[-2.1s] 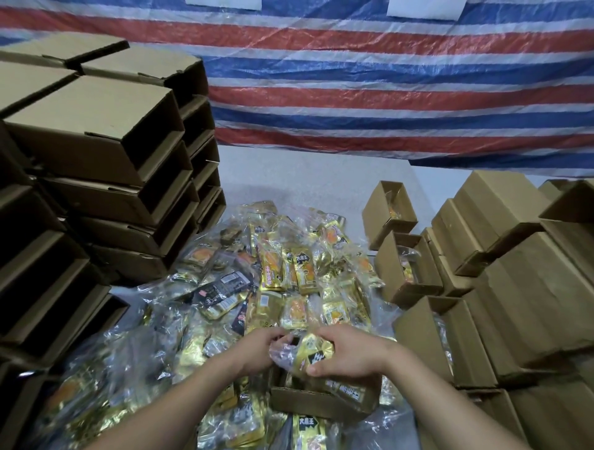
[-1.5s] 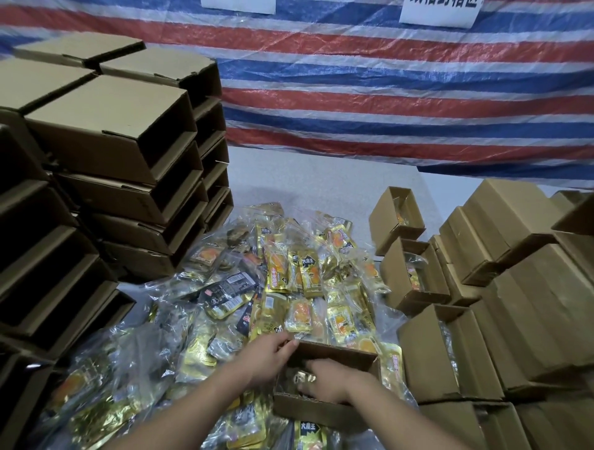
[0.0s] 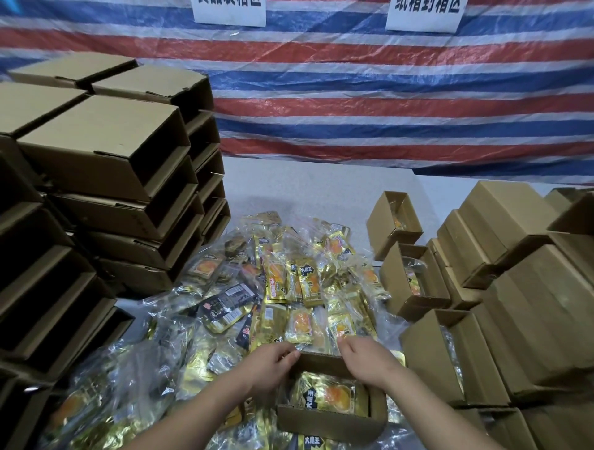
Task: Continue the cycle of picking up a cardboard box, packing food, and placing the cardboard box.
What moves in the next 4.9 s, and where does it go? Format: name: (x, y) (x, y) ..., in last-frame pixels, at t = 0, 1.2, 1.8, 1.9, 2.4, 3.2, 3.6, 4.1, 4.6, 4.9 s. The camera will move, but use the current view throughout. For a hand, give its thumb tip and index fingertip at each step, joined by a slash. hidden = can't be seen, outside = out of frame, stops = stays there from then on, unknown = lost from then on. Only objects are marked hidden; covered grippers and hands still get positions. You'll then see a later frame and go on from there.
small open cardboard box: (331, 401) (326, 379) (326, 379) (326, 379) (326, 379) (326, 379) (326, 379) (326, 379) (326, 379) (324, 407)
clear bag of gold and orange snack packets: (204, 269) (208, 264) (214, 282) (215, 283) (279, 220) (341, 236) (364, 235) (389, 249) (350, 314) (318, 369)
left hand: (300, 351)/(302, 359) (223, 283)/(203, 265) (229, 304)/(200, 288) (223, 304)/(200, 288) (275, 253)/(241, 205) (332, 194)/(305, 171) (364, 176)/(350, 192) (364, 220)/(361, 192) (320, 328)/(314, 311) (304, 367)/(302, 343)
right hand: (337, 335)/(346, 359) (325, 294)/(333, 315) (312, 300)/(324, 318) (311, 304)/(322, 321) (285, 257)/(294, 244) (354, 213)/(335, 220) (327, 248)/(339, 230) (370, 235)/(358, 224) (344, 347)/(334, 285) (326, 396)/(336, 366)

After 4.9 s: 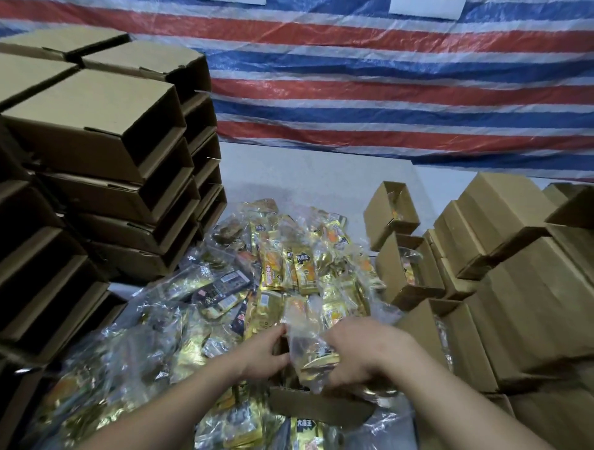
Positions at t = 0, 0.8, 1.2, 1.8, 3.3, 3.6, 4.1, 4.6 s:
small open cardboard box: (321, 394) (325, 388) (320, 388) (320, 389) (320, 386) (320, 386) (321, 387) (341, 332)
clear bag of gold and orange snack packets: (317, 357) (310, 369) (314, 382) (311, 371) (308, 368) (310, 371) (321, 372) (349, 323)
left hand: (302, 355)/(300, 331) (296, 338)/(298, 339) (297, 347)/(298, 343) (296, 361)/(294, 340) (296, 341)/(296, 343) (297, 353)/(290, 348) (283, 352)/(286, 349) (324, 281)/(314, 277)
right hand: (324, 384)/(334, 355) (307, 368)/(320, 375) (303, 361)/(303, 378) (326, 366)/(335, 387) (316, 379)/(326, 370) (321, 383)/(331, 377) (341, 357)/(337, 339) (374, 311)/(372, 316)

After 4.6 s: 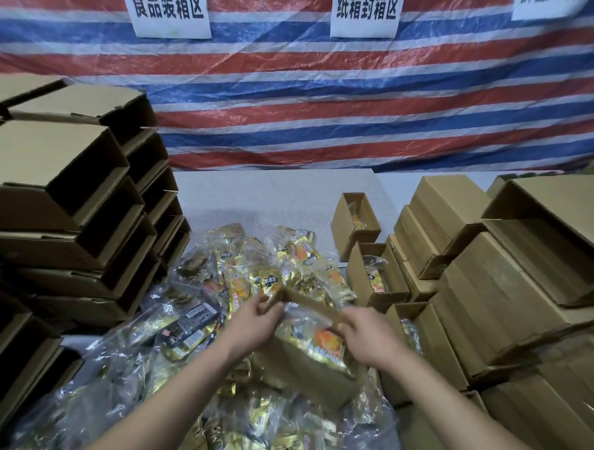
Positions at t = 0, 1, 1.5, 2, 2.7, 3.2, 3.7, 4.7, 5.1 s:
small open cardboard box: (307, 351) (377, 173) (375, 181) (372, 187) (376, 191) (367, 190) (362, 188) (357, 185) (357, 185)
clear bag of gold and orange snack packets: (314, 340) (379, 164) (377, 172) (375, 177) (385, 176) (380, 170) (376, 166) stops
small open cardboard box: (45, 174) (45, 174) (45, 174) (45, 174) (45, 174) (45, 174) (45, 174) (44, 162) (33, 167)
left hand: (283, 301)/(275, 297) (379, 170)/(377, 176) (375, 179)/(374, 186) (374, 181)/(370, 189) (368, 179)/(349, 187) (315, 187)/(314, 195) (274, 202)/(276, 212) (91, 143)/(60, 127) (56, 172)/(44, 148)
right hand: (338, 324)/(336, 329) (397, 172)/(394, 173) (395, 179)/(392, 181) (396, 180)/(392, 184) (390, 182)/(398, 183) (378, 190)/(384, 182) (361, 198)/(366, 192) (171, 154)/(174, 135) (107, 161)/(99, 131)

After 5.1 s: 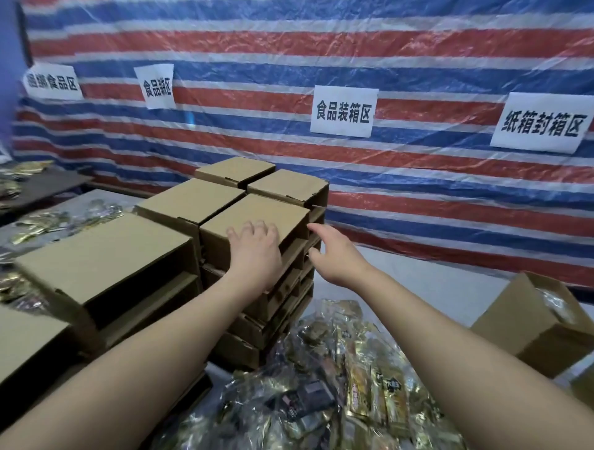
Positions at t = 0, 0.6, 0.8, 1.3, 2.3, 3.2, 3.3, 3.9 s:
small open cardboard box: (255, 237) (346, 256) (378, 308) outside outside outside stops
clear bag of gold snack packets: hidden (343, 439) (343, 439) (343, 439) (343, 439) (351, 447) (352, 446) (388, 379)
left hand: (273, 246)/(268, 226) (321, 223)/(330, 222) (350, 265)/(354, 265) outside (374, 434)/(365, 433) outside/(340, 413) (360, 447)/(337, 411) (394, 370)/(370, 343)
right hand: (312, 247)/(309, 221) (367, 221)/(370, 223) (394, 269)/(402, 274) outside outside outside outside (421, 403)/(424, 367)

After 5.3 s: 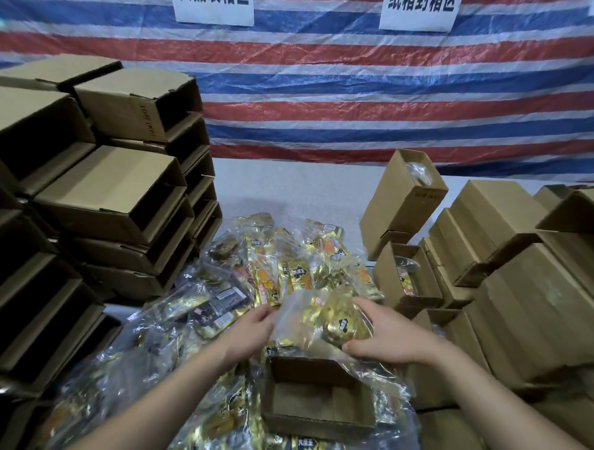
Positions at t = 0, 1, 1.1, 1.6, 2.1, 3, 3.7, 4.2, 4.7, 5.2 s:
small open cardboard box: (318, 399) (315, 413) (314, 410) (316, 414) (316, 417) (313, 420) (318, 402) (318, 402) (318, 405) (315, 410)
clear bag of gold snack packets: (327, 322) (297, 393) (290, 390) (287, 401) (294, 397) (283, 406) (288, 404) (288, 405) (289, 412) (305, 407)
left hand: (281, 308)/(284, 314) (273, 356)/(277, 353) (271, 357)/(275, 355) (282, 367)/(279, 370) (282, 377)/(303, 366) (273, 375)/(277, 384) (279, 356)/(284, 366) (278, 357)/(281, 366) (276, 362)/(280, 373) (276, 353)/(276, 348)
right hand: (342, 350)/(341, 297) (304, 402)/(311, 393) (298, 399)/(302, 380) (297, 403)/(306, 400) (322, 404)/(323, 403) (292, 407)/(283, 397) (297, 401)/(296, 408) (294, 397)/(295, 400) (285, 405)/(286, 405) (316, 377)/(317, 367)

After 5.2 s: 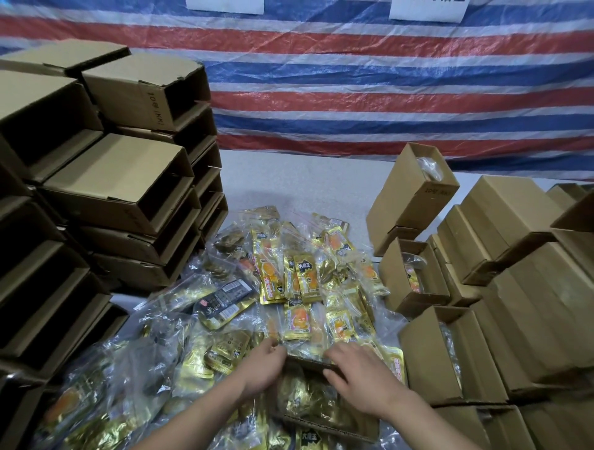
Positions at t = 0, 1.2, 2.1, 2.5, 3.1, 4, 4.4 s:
clear bag of black snack packets: (225, 302) (238, 300) (308, 224) (358, 242) (373, 270) (288, 392) (291, 392)
left hand: (283, 342)/(282, 337) (248, 322)/(224, 302) (325, 246)/(297, 238) (357, 263)/(347, 238) (367, 280)/(361, 239) (280, 354)/(285, 352) (285, 352)/(287, 355)
right hand: (323, 367)/(323, 357) (327, 336)/(328, 344) (298, 228)/(297, 230) (355, 221)/(339, 222) (366, 252)/(349, 243) (293, 408)/(295, 396) (297, 390)/(302, 393)

